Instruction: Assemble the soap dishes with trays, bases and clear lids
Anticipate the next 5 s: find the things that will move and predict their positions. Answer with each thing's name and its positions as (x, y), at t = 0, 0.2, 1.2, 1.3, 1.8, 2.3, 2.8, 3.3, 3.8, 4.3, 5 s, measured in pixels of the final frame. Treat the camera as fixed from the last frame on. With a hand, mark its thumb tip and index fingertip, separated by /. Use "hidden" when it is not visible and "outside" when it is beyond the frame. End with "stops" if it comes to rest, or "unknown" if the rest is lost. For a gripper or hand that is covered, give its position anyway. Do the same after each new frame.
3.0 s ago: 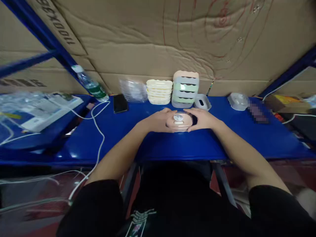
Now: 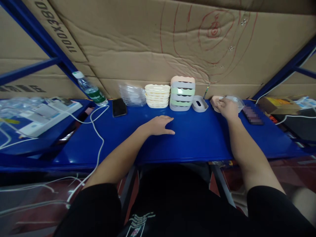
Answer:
cream soap tray: (157, 88) (157, 88) (157, 88) (157, 88) (160, 88) (159, 86) (167, 108) (177, 124) (178, 127) stops
grey slotted soap dish base: (199, 104) (199, 104) (199, 104) (199, 104) (199, 104) (199, 104) (199, 104) (199, 104) (199, 104) (199, 104) (213, 99)
left hand: (175, 133)/(174, 119) (175, 133)/(175, 119) (175, 134)/(175, 120) (174, 132)/(175, 119) (156, 99)/(157, 93) (154, 92)/(155, 92) (159, 102)/(159, 100) (175, 134)/(175, 115) (174, 135)/(176, 120) (173, 136)/(177, 117) (176, 125)/(177, 117)
right hand: (216, 105)/(218, 101) (216, 105)/(218, 102) (197, 113)/(199, 111) (198, 113)/(199, 111) (198, 110)/(198, 106) (199, 109)/(199, 106) (180, 124)/(179, 103) (179, 136)/(174, 117) (183, 123)/(181, 119) (199, 108)/(200, 108) (221, 92)/(221, 101)

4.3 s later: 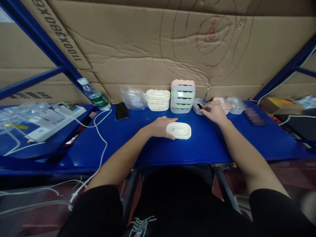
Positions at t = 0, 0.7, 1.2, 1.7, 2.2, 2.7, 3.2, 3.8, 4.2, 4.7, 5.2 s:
cream soap tray: (179, 130) (178, 131) (178, 135) (178, 135) (178, 135) (178, 139) (177, 137) hidden hidden hidden hidden
grey slotted soap dish base: (199, 106) (213, 100) (187, 116) (181, 120) (179, 126) (178, 129) (177, 129) stops
clear plastic lid: (134, 94) (134, 94) (134, 94) (134, 94) (134, 94) (134, 94) (134, 94) (134, 96) (131, 88) (138, 79) (181, 117)
left hand: (174, 139)/(178, 119) (177, 127)/(178, 119) (181, 133)/(182, 111) (175, 133)/(176, 108) (171, 138)/(176, 116) (170, 139)/(176, 120) (166, 136)/(169, 120) (135, 95)/(126, 88) (133, 94)/(129, 92) (141, 93)/(135, 90) (184, 126)/(188, 123)
right hand: (200, 110)/(201, 110) (221, 93)/(221, 103) (207, 103)/(201, 114) (192, 113)/(187, 107) (184, 138)/(178, 116) (184, 142)/(176, 120) (184, 142)/(176, 120) (183, 139)/(176, 120) (183, 138)/(177, 120) (185, 130)/(181, 109) (181, 130)/(189, 103)

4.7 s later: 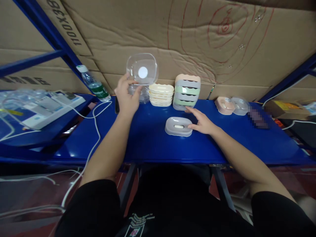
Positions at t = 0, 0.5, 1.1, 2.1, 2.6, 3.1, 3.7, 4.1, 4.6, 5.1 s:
grey slotted soap dish base: (179, 126) (179, 126) (179, 126) (180, 127) (180, 126) (196, 122) (239, 125) (248, 124) (254, 124) (254, 124)
clear plastic lid: (142, 69) (187, 114) (184, 112) (180, 123) (181, 123) (196, 119) (239, 121) (248, 120) (254, 120) (254, 120)
left hand: (143, 86)/(138, 82) (187, 124)/(190, 121) (180, 121)/(179, 119) (170, 136)/(178, 115) (171, 135)/(178, 115) (174, 132)/(177, 113) (174, 131)/(176, 116) (175, 131)/(176, 116) (170, 115)/(171, 107) (154, 98)/(152, 88)
right hand: (187, 128)/(184, 106) (183, 128)/(194, 100) (187, 127)/(187, 102) (186, 138)/(179, 116) (186, 138)/(179, 116) (199, 129)/(195, 118) (234, 122)/(242, 120) (242, 120)/(252, 119) (218, 114)/(223, 102) (169, 132)/(166, 128)

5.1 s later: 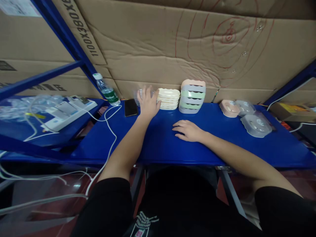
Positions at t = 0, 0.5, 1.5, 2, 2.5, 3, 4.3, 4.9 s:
cream soap tray: (168, 92) (165, 88) (185, 133) (185, 133) (185, 133) (186, 137) stops
pink slotted soap dish base: (194, 83) (194, 83) (194, 83) (190, 82) (191, 80) (192, 107) (185, 125) (184, 130)
left hand: (160, 102)/(158, 92) (160, 98)/(163, 96) (182, 125)/(180, 125) (181, 126)/(181, 123) (181, 126)/(181, 123) (185, 122)/(176, 95) (177, 135)/(184, 113) (175, 139)/(185, 118)
right hand: (175, 135)/(172, 131) (178, 134)/(173, 119) (201, 91)/(199, 85) (192, 83)/(193, 82) (193, 83)/(195, 81) (203, 103)/(202, 105) (192, 137)/(184, 117) (192, 143)/(182, 123)

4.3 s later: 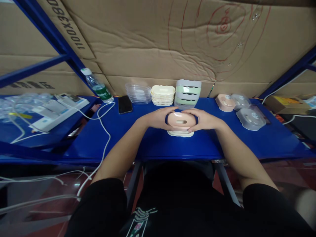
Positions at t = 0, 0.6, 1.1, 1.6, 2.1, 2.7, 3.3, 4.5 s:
pink slotted soap dish base: (181, 120) (181, 125) (180, 124) (179, 125) (178, 121) (177, 122) (183, 127) (177, 123)
clear plastic lid: (138, 90) (138, 90) (138, 90) (138, 90) (140, 89) (135, 79) (186, 103) (177, 119)
left hand: (173, 131)/(180, 108) (171, 135)/(181, 114) (171, 134)/(181, 113) (171, 134)/(179, 115) (147, 94)/(144, 88) (137, 86)/(134, 87) (185, 116)/(187, 115) (172, 129)/(180, 109)
right hand: (188, 133)/(180, 112) (188, 138)/(178, 119) (187, 136)/(177, 116) (185, 137)/(175, 118) (181, 133)/(175, 115) (181, 134)/(175, 115) (183, 121)/(189, 93) (179, 130)/(177, 113)

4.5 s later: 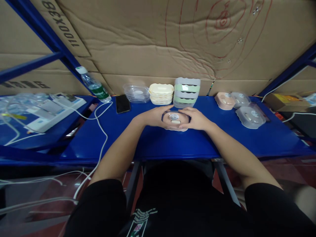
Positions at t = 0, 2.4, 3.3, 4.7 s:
pink slotted soap dish base: (176, 122) hidden (234, 119) (234, 119)
clear plastic lid: (176, 118) hidden (235, 115) (235, 115)
left hand: (170, 128)/(179, 108) (172, 125)/(174, 111) (155, 100)/(155, 93) (155, 96)/(156, 96)

